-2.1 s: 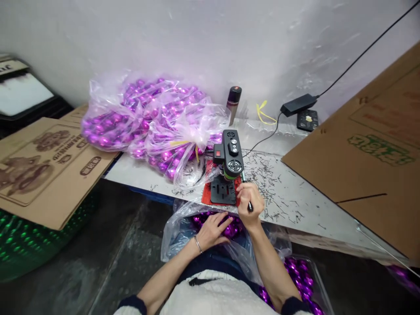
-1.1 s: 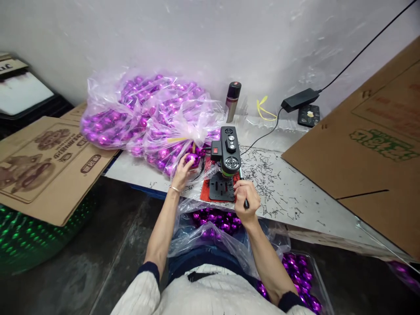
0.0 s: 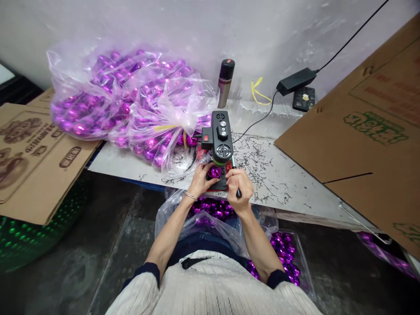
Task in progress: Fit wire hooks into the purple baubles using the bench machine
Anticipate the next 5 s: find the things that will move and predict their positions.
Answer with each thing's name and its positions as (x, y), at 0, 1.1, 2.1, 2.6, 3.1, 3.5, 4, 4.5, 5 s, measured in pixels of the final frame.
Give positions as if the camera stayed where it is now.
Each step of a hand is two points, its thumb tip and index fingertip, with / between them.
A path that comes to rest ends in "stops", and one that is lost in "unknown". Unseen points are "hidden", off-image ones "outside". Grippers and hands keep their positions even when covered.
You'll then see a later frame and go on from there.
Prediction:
shiny purple bauble: hidden hidden hidden (188, 142) (204, 171) (213, 173) stops
left hand: (217, 179)/(213, 164) (220, 180)/(214, 165) (202, 167)/(201, 159) (193, 144)/(186, 139) (208, 175)/(201, 164) (218, 178)/(209, 164) (218, 180)/(212, 165) stops
right hand: (232, 179)/(225, 185) (230, 185)/(224, 188) (233, 178)/(226, 187) (232, 178)/(226, 188) (236, 171)/(229, 181) (235, 173)/(228, 182) (235, 175)/(227, 183) (231, 180)/(225, 186) (230, 184)/(224, 187)

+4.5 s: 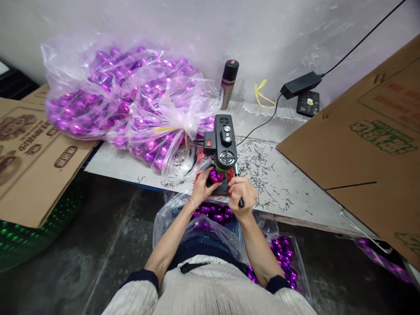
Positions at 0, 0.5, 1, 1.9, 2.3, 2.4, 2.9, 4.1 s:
black bench press lever handle: (240, 199) (238, 200) (236, 198) (241, 197) (240, 197) (240, 198) (249, 190) (237, 198)
shiny purple bauble: hidden hidden hidden hidden (185, 138) (185, 141) (210, 173) (217, 175)
left hand: (220, 182)/(214, 167) (221, 183)/(214, 168) (220, 182)/(213, 167) (194, 162)/(197, 156) (189, 140)/(185, 132) (191, 144)/(186, 136) (214, 176)/(206, 167) (220, 182)/(213, 167)
right hand: (234, 187)/(228, 193) (233, 191)/(226, 193) (233, 192)/(226, 194) (237, 184)/(229, 192) (236, 185)/(229, 195) (236, 185)/(229, 195) (243, 173)/(234, 186) (233, 189)/(226, 192)

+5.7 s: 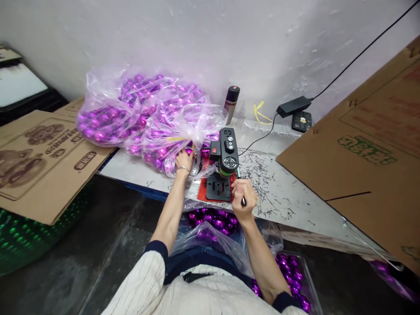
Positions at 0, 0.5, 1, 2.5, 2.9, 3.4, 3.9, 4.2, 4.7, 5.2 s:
black bench press lever handle: (243, 199) (250, 192) (249, 193) (238, 200) (249, 190) (243, 198) (243, 199) (246, 196) stops
shiny purple bauble: (188, 150) (203, 176) (219, 181) (221, 181) (220, 191) hidden hidden hidden hidden hidden
shiny purple bauble: hidden hidden hidden hidden hidden hidden (199, 152) (198, 167) (215, 179) (221, 182)
left hand: (192, 151)/(185, 149) (204, 175)/(200, 170) (222, 188)/(216, 174) (223, 189)/(218, 175) (224, 202)/(218, 184) (204, 156)/(202, 151) (207, 149)/(203, 149) (194, 164)/(195, 160) (219, 184)/(210, 173) (226, 189)/(219, 176)
right hand: (239, 187)/(232, 195) (242, 179)/(236, 188) (243, 179)/(236, 187) (235, 194)/(229, 197) (244, 177)/(237, 187) (239, 186)/(233, 195) (239, 187)/(232, 196) (241, 183)/(234, 192) stops

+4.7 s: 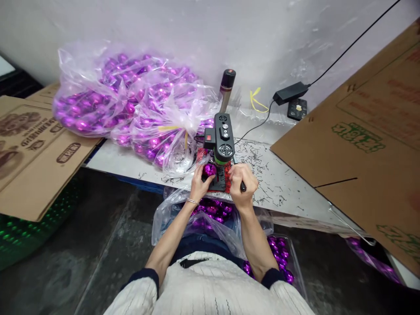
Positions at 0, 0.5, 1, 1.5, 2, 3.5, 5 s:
black bench press lever handle: (242, 185) (241, 186) (235, 191) (234, 191) (232, 191) (238, 188) (239, 187)
left hand: (214, 175)/(205, 163) (220, 180)/(214, 166) stops
right hand: (236, 171)/(229, 180) (236, 174)/(228, 180) (231, 182)/(225, 186) (230, 184)/(224, 187) (231, 185)/(224, 188) (234, 177)/(227, 185) (234, 175)/(227, 182)

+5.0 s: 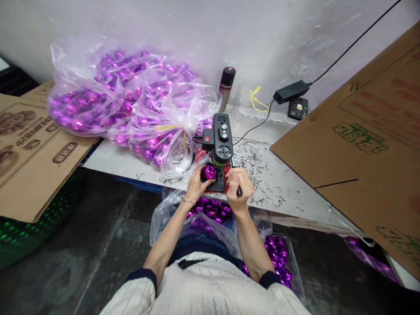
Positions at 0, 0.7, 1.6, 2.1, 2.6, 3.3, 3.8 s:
black bench press lever handle: (238, 189) (237, 191) (240, 178) stops
shiny purple bauble: (209, 172) (214, 173) (195, 189) (211, 201) (221, 204) stops
left hand: (215, 179)/(208, 166) (219, 179)/(212, 166) (188, 185)/(193, 186) (204, 197)/(209, 192) (215, 207)/(215, 196) (212, 197)/(212, 195) (206, 188)/(206, 187)
right hand: (233, 177)/(226, 185) (233, 178)/(225, 185) (218, 188)/(223, 175) (208, 209)/(214, 191) (225, 208)/(223, 196) (230, 198)/(220, 196) (229, 198)/(217, 198)

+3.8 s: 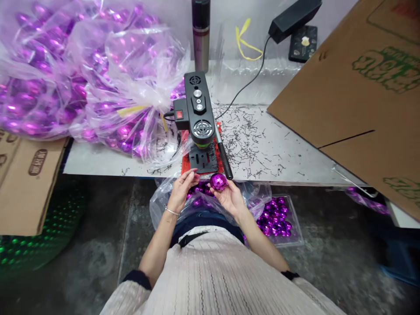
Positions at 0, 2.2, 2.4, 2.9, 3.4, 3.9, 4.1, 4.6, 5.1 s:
clear bag of purple baubles with yellow tie: (131, 112) (131, 112) (131, 112) (121, 92) (131, 118) stops
shiny purple bauble: hidden hidden hidden hidden hidden (149, 127) (153, 138) (191, 154) (202, 154)
left hand: (195, 173)/(197, 170) (158, 140)/(158, 139) (162, 135)/(161, 129) (142, 108)/(145, 93) (147, 127)/(149, 116) (158, 129)/(152, 112) (145, 135)/(156, 132) (195, 155)/(189, 147) (209, 160)/(199, 146)
right hand: (224, 177)/(212, 179) (297, 192)/(302, 184) (240, 185)/(238, 179) (216, 193)/(210, 187) (211, 197)/(204, 192) (206, 200)/(197, 197) (205, 202)/(195, 199) (207, 206)/(198, 201) (220, 199)/(212, 193)

